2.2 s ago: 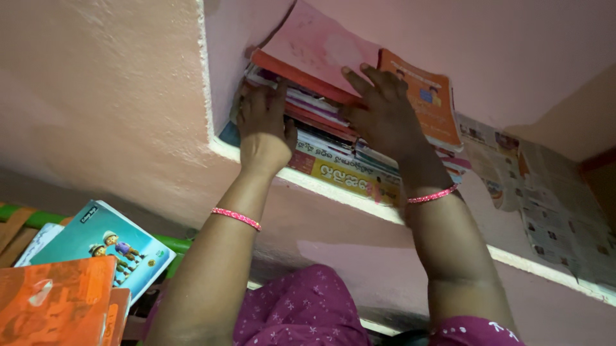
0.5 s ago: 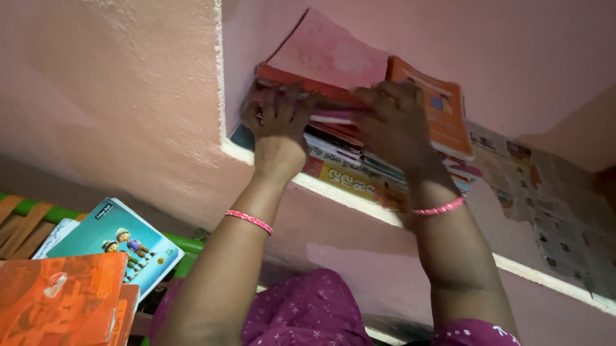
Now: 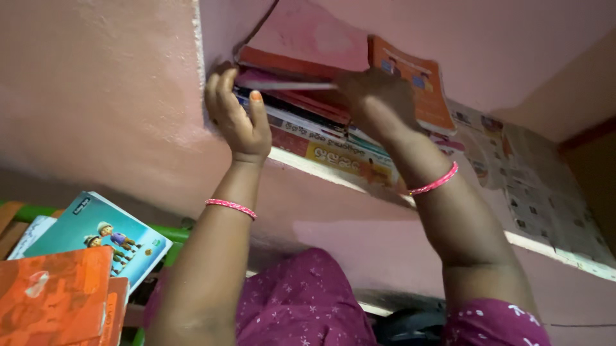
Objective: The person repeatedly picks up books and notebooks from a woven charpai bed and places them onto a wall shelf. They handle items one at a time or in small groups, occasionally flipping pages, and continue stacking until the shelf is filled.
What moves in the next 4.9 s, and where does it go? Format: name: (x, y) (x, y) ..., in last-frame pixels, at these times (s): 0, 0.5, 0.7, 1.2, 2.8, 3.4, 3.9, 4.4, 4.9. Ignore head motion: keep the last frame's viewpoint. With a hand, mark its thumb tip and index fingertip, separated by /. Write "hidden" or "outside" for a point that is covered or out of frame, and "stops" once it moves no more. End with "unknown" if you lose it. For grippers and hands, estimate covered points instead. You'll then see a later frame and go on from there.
magenta notebook: (294, 82) (358, 52) (377, 11) (297, 54) (284, 26) (242, 41) (288, 66) stops
illustrated Sri Balaji notebooks: hidden hidden hidden hidden (277, 68) (338, 31) (359, 56) (377, 78) (393, 97)
pale pink notebooks with red spines: (308, 40) (257, 63) (257, 63) (257, 63) (303, 41) (300, 72) (297, 113) stops
left hand: (256, 95)/(234, 72) (270, 105)/(264, 98) (264, 102)/(261, 103) (264, 107)/(257, 97) (259, 108)/(235, 78) (258, 106)/(248, 87) (265, 110)/(256, 91) (267, 101)/(253, 79) (263, 101)/(241, 77)
right hand: (346, 89)/(341, 84) (459, 4)/outside (445, 10)/outside (320, 100)/(316, 88) (315, 76)/(323, 63) (403, 7)/outside unknown

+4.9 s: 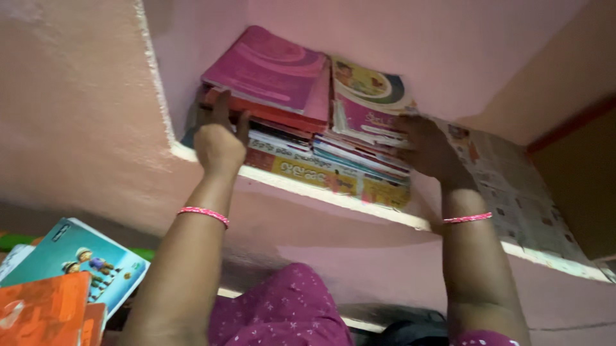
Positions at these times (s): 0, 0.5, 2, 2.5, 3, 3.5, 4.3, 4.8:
magenta notebook: (267, 70) (262, 70) (278, 69) (284, 61) (279, 61) (286, 67) stops
illustrated Sri Balaji notebooks: (371, 101) (390, 99) (390, 99) (390, 99) (390, 99) (390, 99) (406, 111) (449, 80)
pale pink notebooks with red spines: (274, 115) (239, 108) (271, 119) (304, 102) stops
left hand: (247, 112)/(224, 90) (239, 104)/(205, 94) (240, 122)/(221, 89) (217, 120)/(208, 97) (249, 115)/(242, 100) (290, 131)/(284, 101) (382, 88)/(367, 59) (380, 111)/(382, 86)
right hand: (389, 150)/(390, 120) (286, 128)/(277, 88) (298, 114)/(300, 93) (294, 133)/(289, 88) (294, 119)/(299, 79) (440, 107)/(444, 95) (433, 130)/(431, 131) (463, 112)/(485, 90)

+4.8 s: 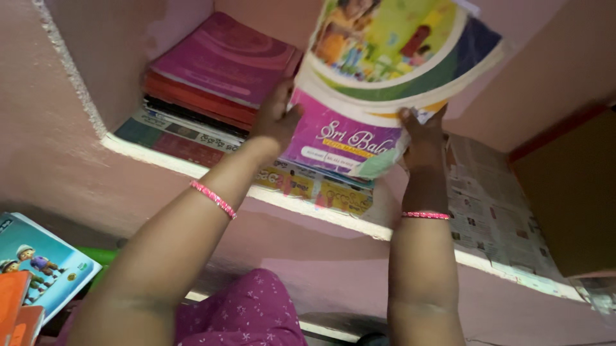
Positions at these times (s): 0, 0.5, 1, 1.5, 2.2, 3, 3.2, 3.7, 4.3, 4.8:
illustrated Sri Balaji notebooks: (380, 77) (358, 87) (418, 72) (527, 80) (508, 84) (488, 82) (478, 73) (475, 71) (480, 75) (468, 76)
left hand: (303, 109)/(306, 81) (295, 119)/(293, 100) (344, 62)/(344, 46) (338, 138)/(346, 120) (337, 121)/(334, 112) (335, 131)/(327, 124) (307, 111)/(302, 105) (290, 104)/(282, 91) (316, 120)/(335, 98) (334, 88)/(343, 79)
right hand: (402, 114)/(430, 90) (382, 125)/(393, 96) (445, 109)/(462, 86) (506, 119)/(503, 114) (495, 116)/(490, 114) (481, 113)/(483, 103) (473, 113)/(477, 103) (472, 110)/(475, 101) (470, 120)/(471, 115) (467, 113)/(468, 107)

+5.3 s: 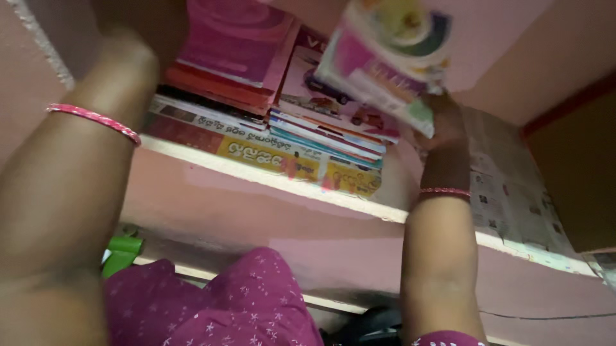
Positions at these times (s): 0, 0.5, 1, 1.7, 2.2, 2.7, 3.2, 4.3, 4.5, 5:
illustrated Sri Balaji notebooks: (390, 60) (347, 82) (342, 77) (350, 75) (352, 71) (503, 104) (498, 147) (485, 158) (481, 159) (397, 123)
orange textbooks with cartoon children: (295, 50) (236, 36) (228, 37) stops
newspaper-covered books: hidden hidden hidden hidden hidden (359, 89) (353, 90) (361, 85) (360, 83) (396, 33)
left hand: outside/(173, 6) (202, 56)/(203, 50) (296, 107)/(300, 94) (308, 105)/(302, 97) (313, 106)/(307, 92) (350, 130)/(368, 93) (358, 119)/(383, 100) (341, 128)/(357, 117) (351, 113)/(366, 111) (361, 58)/(371, 48)
right hand: (419, 96)/(417, 84) (386, 107)/(393, 95) (395, 93)/(400, 91) (414, 83)/(401, 85) (397, 84)/(392, 68) (544, 153)/(548, 127) (539, 193)/(543, 168) (530, 202)/(537, 173) (526, 205)/(536, 175) (442, 158)/(445, 134)

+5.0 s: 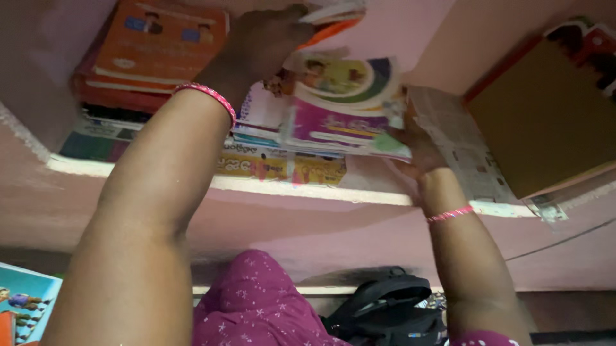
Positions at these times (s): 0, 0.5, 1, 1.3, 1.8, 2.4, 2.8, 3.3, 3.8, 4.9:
illustrated Sri Balaji notebooks: (345, 104) (322, 121) hidden hidden hidden hidden hidden hidden hidden hidden
orange textbooks with cartoon children: (164, 46) (164, 46) (164, 46) (164, 46) (164, 46) (164, 46) (148, 31) (144, 26) (138, 28) (138, 25)
newspaper-covered books: (322, 17) (294, 74) (284, 67) (277, 70) stops
left hand: (294, 45)/(302, 35) (299, 102)/(310, 90) (295, 136)/(309, 100) (294, 140)/(302, 94) (293, 143)/(297, 102) (279, 120)/(260, 89) (278, 130)/(268, 100) (274, 127)/(267, 102) (272, 125)/(268, 105) (279, 138)/(279, 107)
right hand: (390, 130)/(390, 107) (331, 98)/(323, 88) (351, 78)/(334, 82) (344, 71)/(321, 73) (332, 93)/(330, 80) (254, 82)/(251, 48) (169, 94)/(176, 55) (160, 80)/(156, 52) (155, 76)/(141, 55) (114, 73)/(70, 48)

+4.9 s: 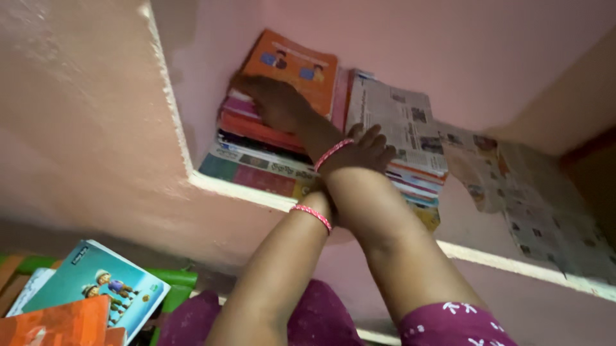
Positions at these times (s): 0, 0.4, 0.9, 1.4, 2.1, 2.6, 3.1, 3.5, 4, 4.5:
orange textbooks with cartoon children: (291, 69) (299, 89) stops
orange notebook with torn cover: (58, 325) (58, 325) (58, 325) (58, 325) outside outside outside (158, 304) (210, 299) (329, 284)
orange covered notebook: (116, 337) (116, 337) (116, 337) (116, 337) (116, 337) (116, 337) (116, 337) outside outside (251, 240)
left hand: (384, 178)/(387, 149) (372, 179)/(379, 150) (330, 116)/(312, 105) (278, 173)/(263, 148) outside outside outside outside outside/(71, 331) (239, 263)/(269, 236)
right hand: (258, 104)/(235, 82) (285, 92)/(282, 73) (427, 142)/(428, 130) (416, 127)/(424, 106) (157, 281)/(140, 277) (158, 301)/(140, 295) (162, 288)/(152, 263) (203, 242)/(192, 217) (274, 222)/(262, 191) (375, 216)/(374, 196)

